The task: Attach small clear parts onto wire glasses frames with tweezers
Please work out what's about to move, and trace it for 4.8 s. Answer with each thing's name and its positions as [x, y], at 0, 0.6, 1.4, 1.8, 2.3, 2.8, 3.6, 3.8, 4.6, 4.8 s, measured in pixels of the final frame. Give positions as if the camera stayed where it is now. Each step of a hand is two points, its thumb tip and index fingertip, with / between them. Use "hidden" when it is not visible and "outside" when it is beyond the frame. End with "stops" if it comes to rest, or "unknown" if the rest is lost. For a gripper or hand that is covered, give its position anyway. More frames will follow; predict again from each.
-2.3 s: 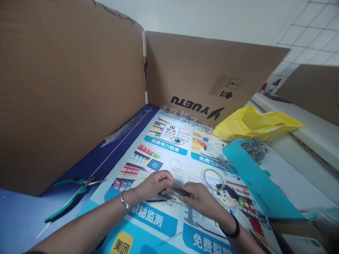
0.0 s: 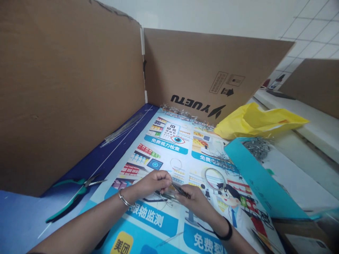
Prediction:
dark needle-nose pliers with yellow handles: [183, 193] [184, 199] [185, 196] [186, 196] [185, 195] [186, 193] [186, 191] [186, 191] [188, 189] [189, 188]
thin wire glasses frame: [168, 193] [166, 198] [167, 196] [168, 197] [170, 196] [172, 193] [173, 191] [172, 191] [173, 185] [173, 180]
left hand: [171, 182]/[169, 186] [172, 188]/[169, 192] [173, 186]/[169, 191] [173, 188]/[170, 192] [171, 187]/[170, 191] [172, 184]/[171, 190] [173, 183]/[171, 190] [173, 183]/[171, 190] [172, 180]/[171, 186] [170, 176]/[168, 182]
right hand: [175, 195]/[180, 202] [177, 201]/[179, 204] [177, 197]/[179, 201] [178, 200]/[181, 203] [185, 198]/[182, 196] [189, 195]/[187, 195] [191, 190]/[188, 190] [191, 191]/[189, 193] [183, 191]/[187, 197] [182, 189]/[188, 196]

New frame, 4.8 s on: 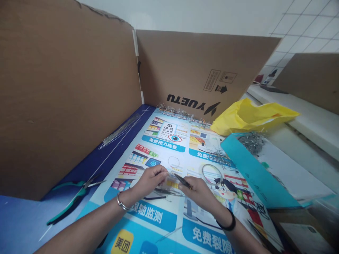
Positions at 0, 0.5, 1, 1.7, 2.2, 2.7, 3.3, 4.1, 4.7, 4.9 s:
dark needle-nose pliers with yellow handles: [186, 184] [185, 171] [188, 172] [191, 168] [192, 169] [192, 167] [192, 167] [191, 168] [191, 169] [187, 169]
thin wire glasses frame: [170, 177] [174, 178] [177, 178] [176, 173] [176, 173] [177, 175] [176, 174] [177, 175] [176, 178] [176, 179]
left hand: [167, 173]/[166, 179] [173, 176]/[170, 183] [174, 176]/[171, 181] [166, 166]/[170, 171] [166, 165]/[170, 173] [173, 175]/[170, 175] [167, 167]/[170, 174] [172, 175]/[170, 176] [174, 178]/[172, 175] [171, 175]/[170, 178]
right hand: [180, 185]/[186, 192] [177, 174]/[178, 176] [181, 173]/[181, 175] [184, 167]/[183, 169] [185, 167]/[185, 169] [185, 166]/[185, 168] [185, 166]/[186, 169] [185, 166]/[185, 169] [183, 168]/[183, 170] [179, 170]/[180, 172]

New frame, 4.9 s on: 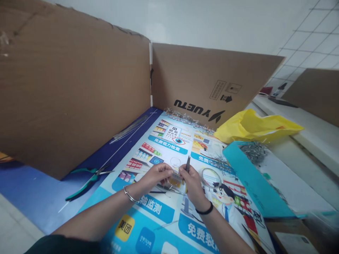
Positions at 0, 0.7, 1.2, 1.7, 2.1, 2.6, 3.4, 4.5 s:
dark needle-nose pliers with yellow handles: [188, 168] [187, 167] [169, 176] [160, 174] [154, 173] [165, 170] [168, 173] [169, 183]
thin wire glasses frame: [176, 176] [149, 159] [140, 155] [139, 155] [139, 156] [141, 160] [152, 171] [147, 165]
left hand: [173, 171]/[171, 174] [152, 148]/[150, 154] [143, 142]/[141, 149] [141, 142]/[141, 148] [141, 142]/[142, 148] [148, 148]/[147, 155] [157, 162]/[154, 168] [153, 154]/[150, 161]
right hand: [180, 168]/[181, 171] [181, 167]/[180, 165] [166, 178]/[171, 178] [159, 177]/[163, 175] [159, 172]/[158, 175] [168, 170]/[168, 172] [172, 171]/[171, 172] [169, 183]/[173, 184]

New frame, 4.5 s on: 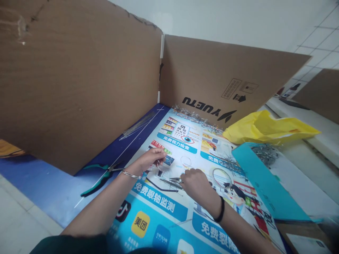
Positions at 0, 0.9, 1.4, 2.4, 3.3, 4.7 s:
dark needle-nose pliers with yellow handles: [182, 182] [180, 183] [180, 182] [190, 179] [198, 182] [201, 180]
thin wire glasses frame: [161, 164] [160, 164] [161, 164] [175, 175] [187, 182] [190, 175]
left hand: [167, 154]/[164, 160] [167, 153]/[164, 161] [167, 154]/[164, 160] [178, 168]/[175, 173] [192, 174]/[187, 180] [191, 166]/[184, 170]
right hand: [182, 182]/[185, 184] [183, 182]/[185, 184] [181, 181]/[184, 184] [188, 180]/[193, 183] [193, 182]/[202, 190] [199, 179]/[199, 183]

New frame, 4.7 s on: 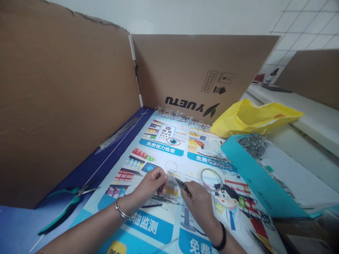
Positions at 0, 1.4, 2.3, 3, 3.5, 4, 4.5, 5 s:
dark needle-nose pliers with yellow handles: [185, 188] [184, 188] [183, 188] [186, 186] [187, 186] [196, 184] [184, 194] [187, 188]
thin wire glasses frame: [169, 185] [170, 187] [170, 185] [170, 189] [170, 193] [170, 195] [169, 199] [171, 196]
left hand: [170, 175]/[164, 180] [170, 183]/[168, 187] [167, 176]/[167, 181] [170, 181]/[168, 184] [171, 183]/[169, 188] [172, 184]/[170, 191] stops
right hand: [182, 187]/[184, 191] [181, 187]/[184, 193] [181, 188]/[182, 184] [184, 186]/[184, 184] [189, 185]/[187, 181] [194, 182]/[192, 180] [187, 191]/[184, 188] [190, 187]/[188, 184]

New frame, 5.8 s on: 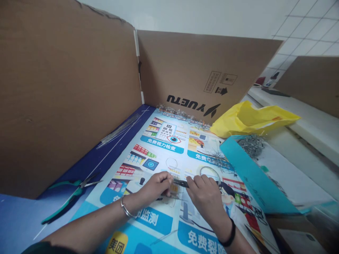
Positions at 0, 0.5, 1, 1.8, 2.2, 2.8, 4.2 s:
right hand: [189, 183]/[187, 179] [189, 185]/[188, 179] [187, 186]/[187, 181] [187, 188]/[188, 186] [188, 188]/[187, 186] [187, 187]/[186, 183] [187, 187]/[187, 187]

